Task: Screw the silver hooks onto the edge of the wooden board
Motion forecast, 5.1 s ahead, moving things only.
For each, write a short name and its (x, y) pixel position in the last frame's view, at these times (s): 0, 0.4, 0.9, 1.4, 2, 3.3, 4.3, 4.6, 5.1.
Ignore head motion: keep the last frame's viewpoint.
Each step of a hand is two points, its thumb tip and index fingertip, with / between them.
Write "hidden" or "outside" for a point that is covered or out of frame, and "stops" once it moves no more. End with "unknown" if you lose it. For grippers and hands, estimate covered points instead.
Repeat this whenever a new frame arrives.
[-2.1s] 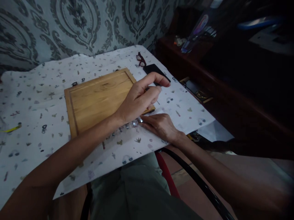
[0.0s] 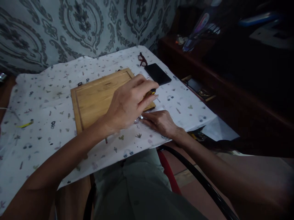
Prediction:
left hand: (155, 94)/(159, 90) (154, 90)/(156, 89) (152, 90)/(154, 90) (152, 94)/(153, 92) (148, 91)/(151, 89) (150, 91)/(157, 89) (145, 94)/(158, 91) (143, 91)/(154, 88) (144, 94)/(153, 91)

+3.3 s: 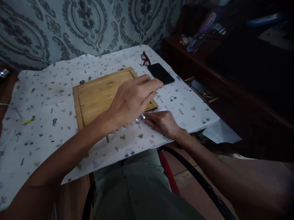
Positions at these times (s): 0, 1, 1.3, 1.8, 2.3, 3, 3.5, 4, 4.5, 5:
left hand: (154, 91)/(161, 89) (150, 93)/(162, 90) (148, 91)/(159, 87) (149, 93)/(157, 90) stops

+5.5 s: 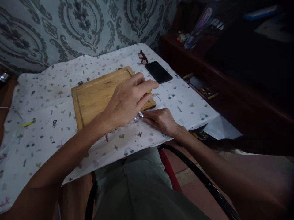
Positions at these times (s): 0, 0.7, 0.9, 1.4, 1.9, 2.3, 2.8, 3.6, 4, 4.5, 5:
yellow and black screwdriver: (149, 92) (144, 89) (145, 89) (146, 90) (148, 90) (148, 91) (146, 92) (148, 92) (144, 92) (143, 95) (143, 95)
left hand: (152, 92)/(158, 88) (145, 90)/(151, 83) (146, 90)/(153, 85) (148, 91)/(154, 88) (150, 91)/(154, 88) (150, 91)/(156, 90) (150, 92)/(153, 89) (151, 93)/(154, 92) (147, 94)/(150, 93) (149, 93)/(151, 93) (148, 96)/(150, 94)

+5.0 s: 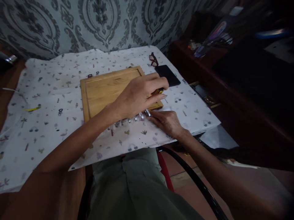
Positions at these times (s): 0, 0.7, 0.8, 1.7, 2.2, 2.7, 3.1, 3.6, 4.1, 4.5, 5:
yellow and black screwdriver: (158, 93) (161, 92) (160, 89) (157, 89) (160, 90) (158, 90) (160, 89) (157, 87) (146, 87) (145, 90) (151, 90)
left hand: (164, 94)/(165, 93) (165, 93)/(168, 93) (165, 89)/(168, 90) (160, 90)/(163, 89) (163, 90)/(167, 90) (162, 91)/(166, 90) (164, 91)/(167, 91) (163, 87)/(168, 84) (150, 86)/(157, 84) (150, 91)/(151, 88) (155, 90)/(158, 87)

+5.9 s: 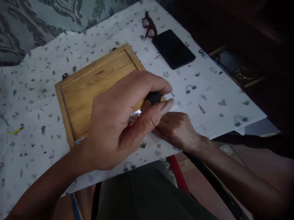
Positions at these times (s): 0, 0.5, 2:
yellow and black screwdriver: (153, 101) (156, 109) hidden

